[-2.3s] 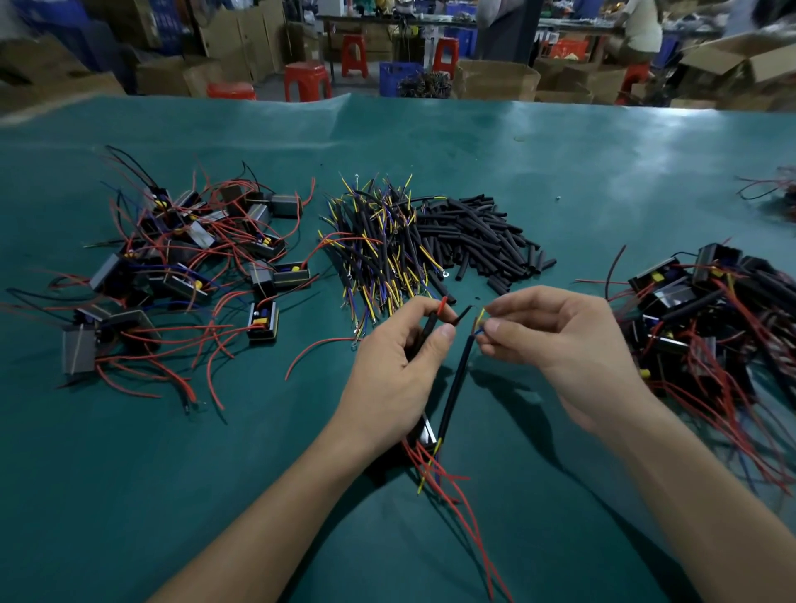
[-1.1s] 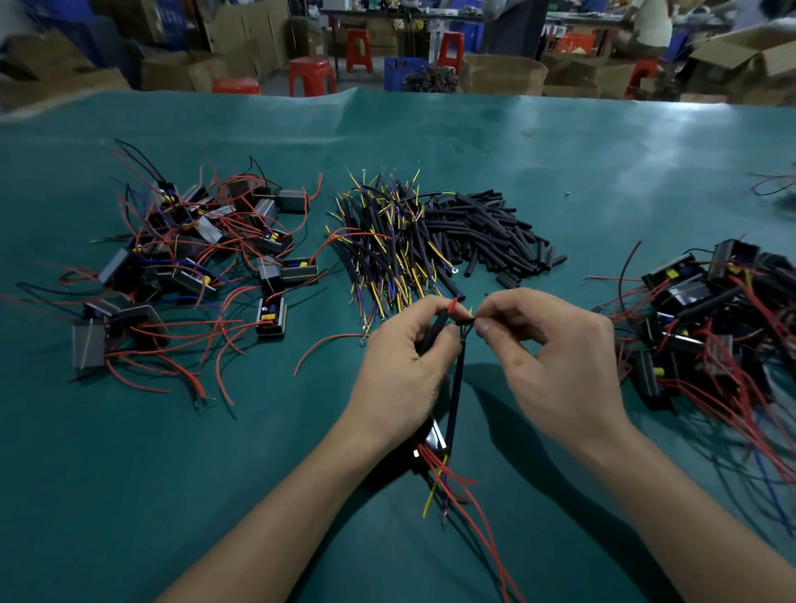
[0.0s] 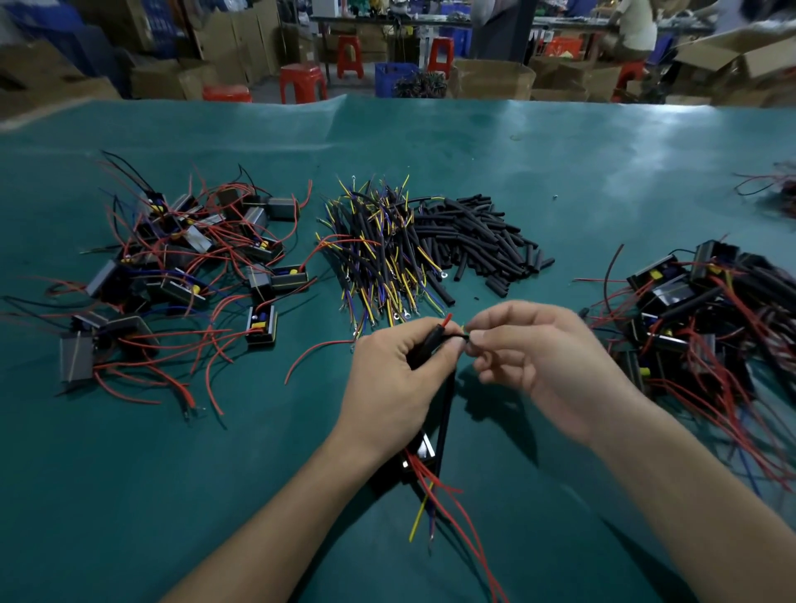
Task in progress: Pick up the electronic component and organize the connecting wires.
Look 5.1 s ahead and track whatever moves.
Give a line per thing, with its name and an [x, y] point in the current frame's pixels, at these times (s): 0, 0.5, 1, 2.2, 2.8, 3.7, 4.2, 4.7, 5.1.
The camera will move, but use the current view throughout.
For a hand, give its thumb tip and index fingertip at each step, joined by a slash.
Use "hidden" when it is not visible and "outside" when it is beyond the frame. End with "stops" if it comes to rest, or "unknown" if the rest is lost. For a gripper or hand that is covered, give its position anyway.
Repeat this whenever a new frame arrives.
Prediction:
black electronic modules with red wires: [417, 453] [417, 452] [418, 454] [410, 451] [408, 438] [416, 449] stops
black sleeved cable with yellow and purple wires: [445, 410] [445, 410] [446, 415] [451, 414] [478, 406] [465, 401] [437, 400] [436, 410] [434, 415]
left hand: [458, 340]/[462, 349] [457, 335]/[458, 348] [463, 343]/[462, 352] [462, 342]/[463, 350] [448, 320]/[455, 327] [461, 332]/[464, 325] [443, 321]/[458, 307] [454, 336]/[471, 326] [458, 339]/[461, 335]
right hand: [470, 344]/[472, 336] [468, 337]/[469, 331] [470, 352]/[481, 360] [482, 341]/[462, 325] [479, 331]/[475, 319] [480, 317]/[476, 310] [466, 323]/[461, 312] [467, 329]/[463, 324] [465, 331]/[460, 323]

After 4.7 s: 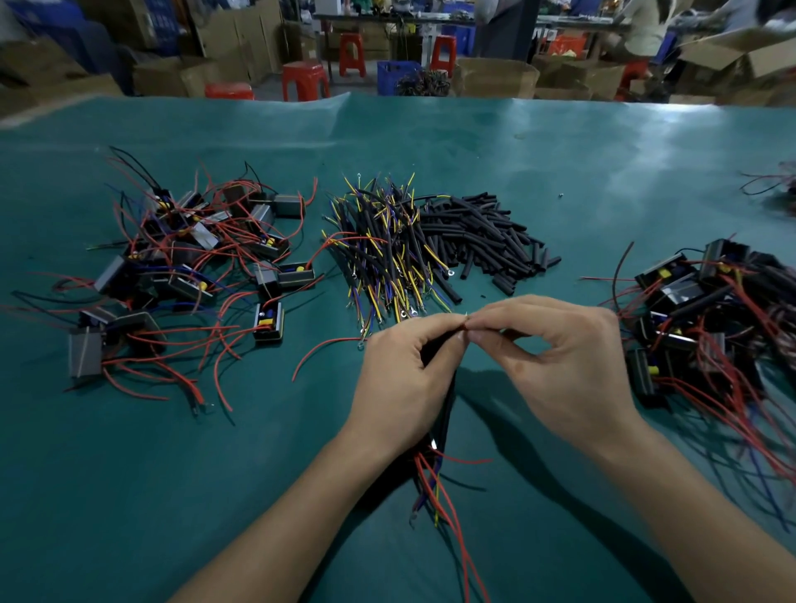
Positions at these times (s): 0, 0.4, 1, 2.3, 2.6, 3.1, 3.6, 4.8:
left hand: [463, 334]/[480, 324] [467, 338]/[470, 333] [468, 344]/[475, 337] [467, 342]/[475, 336] [477, 348]/[483, 343] [463, 343]/[471, 333] [476, 349]/[487, 343] [466, 333]/[474, 319]
right hand: [476, 327]/[473, 322] [474, 329]/[470, 321] [477, 342]/[490, 333] [475, 338]/[478, 342] [483, 357]/[494, 368] [485, 350]/[474, 343] [485, 347]/[497, 364] [480, 315]/[488, 324]

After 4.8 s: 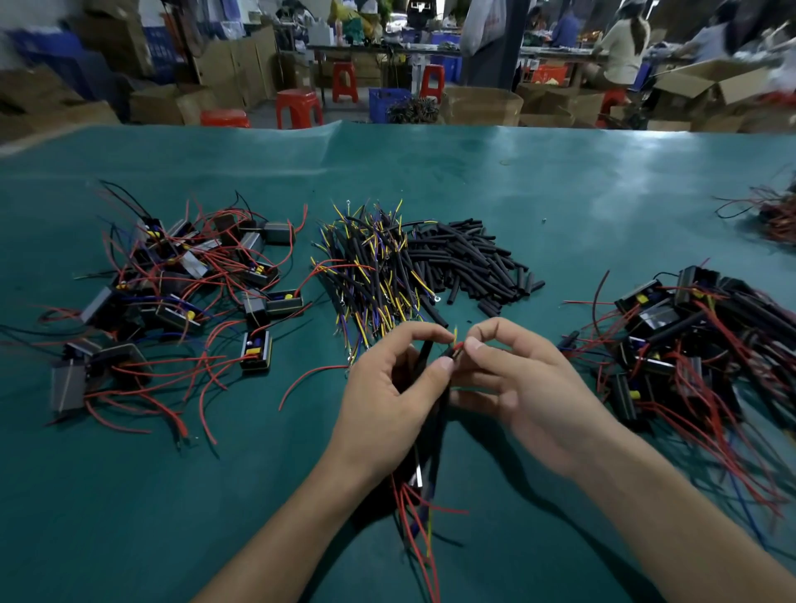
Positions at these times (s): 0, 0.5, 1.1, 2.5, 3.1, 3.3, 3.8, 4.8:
black electronic modules with red wires: [409, 472] [409, 481] [409, 485] [399, 471] [385, 491] [376, 502] [387, 494] [427, 453]
black sleeved cable with yellow and purple wires: [434, 441] [553, 415] [530, 397] [539, 385] [530, 411] [539, 413] [539, 404] [595, 408]
left hand: [449, 361]/[457, 347] [458, 373]/[461, 364] [470, 378]/[469, 369] [455, 383]/[462, 371] [455, 395]/[475, 384] [457, 403]/[474, 395] [463, 394]/[461, 387] [459, 373]/[456, 369]
right hand: [462, 343]/[469, 352] [479, 367]/[485, 368] [481, 390]/[495, 376] [490, 356]/[494, 351] [477, 393]/[479, 383] [475, 396]/[479, 387] [474, 386]/[488, 377] [534, 380]/[534, 377]

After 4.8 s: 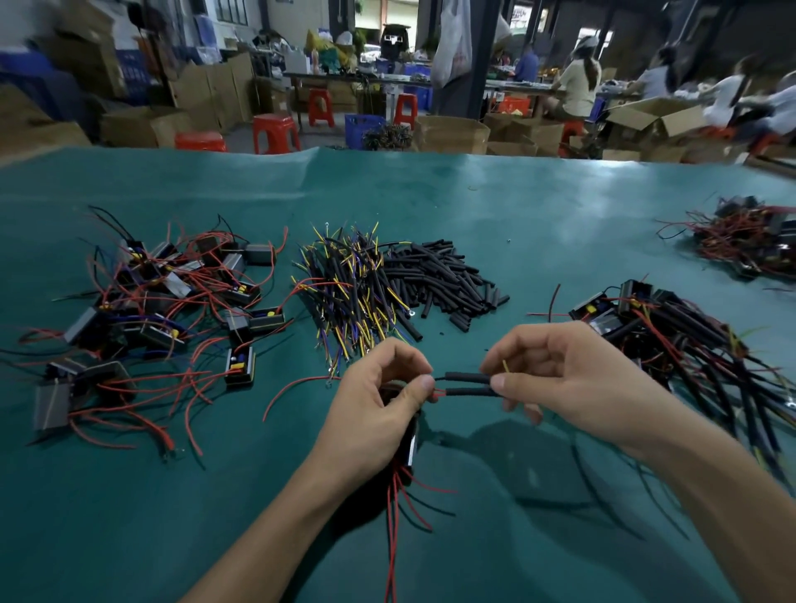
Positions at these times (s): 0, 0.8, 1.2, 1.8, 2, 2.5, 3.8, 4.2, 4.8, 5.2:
small black module with yellow part and red wires: [239, 366] [239, 366] [239, 366] [232, 288] [302, 267] hidden [336, 161] [369, 252] [415, 384] [446, 469]
small black module with yellow part and red wires: [266, 320] [266, 320] [266, 320] [266, 320] [266, 320] [266, 320] [301, 317] [351, 344] [429, 387] [481, 415]

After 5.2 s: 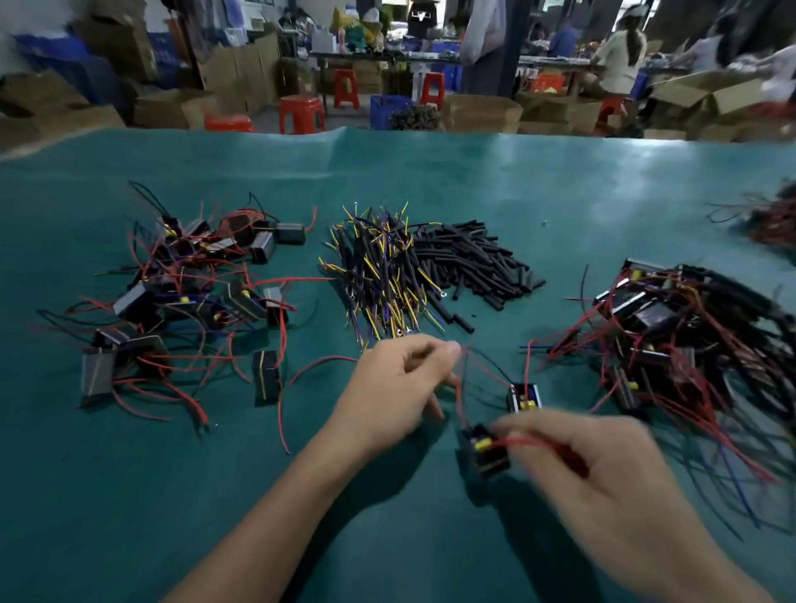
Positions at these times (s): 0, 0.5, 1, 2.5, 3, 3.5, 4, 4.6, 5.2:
small black module with yellow part and red wires: [485, 453] [450, 443] [436, 403] [431, 424] [418, 424] [414, 424] [417, 423] [422, 422] [427, 429]
small black module with yellow part and red wires: [524, 400] [486, 399] [482, 372] [472, 411] [473, 412] [471, 412] [476, 412] [484, 422] [482, 410]
short black heat-shrink tube: hidden hidden hidden hidden [524, 312] [527, 315] [511, 326] [472, 367] [490, 365]
left hand: [458, 345]/[458, 366] [442, 345]/[454, 357] [444, 324]/[445, 325] [468, 352]/[484, 352] [485, 356]/[490, 355] [476, 356]/[489, 361] [470, 381]/[468, 360] [465, 375]/[473, 352] [479, 356]/[487, 350]
right hand: [504, 442]/[490, 432] [487, 379]/[493, 367] [485, 379]/[482, 375] [444, 302]/[461, 307] [513, 328]/[504, 321] [513, 324]/[509, 317] [489, 338]/[495, 329] [453, 388]/[473, 392] [483, 346]/[482, 340]

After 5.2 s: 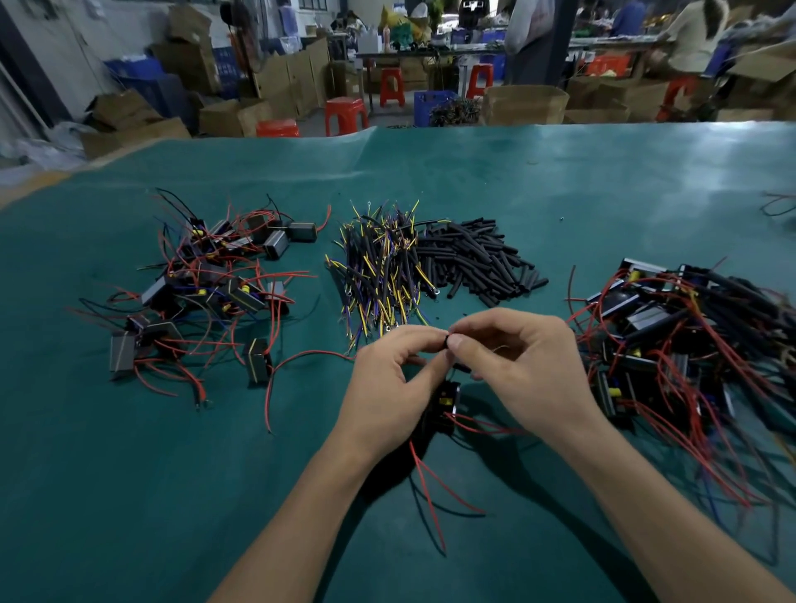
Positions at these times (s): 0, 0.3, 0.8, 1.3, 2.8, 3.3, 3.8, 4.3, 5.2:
short black heat-shrink tube: [458, 361] [456, 355] [451, 349] [447, 348] [439, 344] stops
left hand: [449, 351]/[459, 346] [456, 353]/[467, 360] [451, 356]/[467, 364] [448, 369]/[462, 361] [443, 364]/[450, 346] [441, 363]/[450, 347] [441, 364]/[450, 347] stops
right hand: [452, 341]/[449, 336] [460, 335]/[458, 334] [467, 287]/[462, 294] [467, 285]/[464, 280] [493, 324]/[496, 321] [489, 330]/[493, 328] [494, 321]/[498, 318] [505, 323]/[511, 318] [493, 329]/[496, 328]

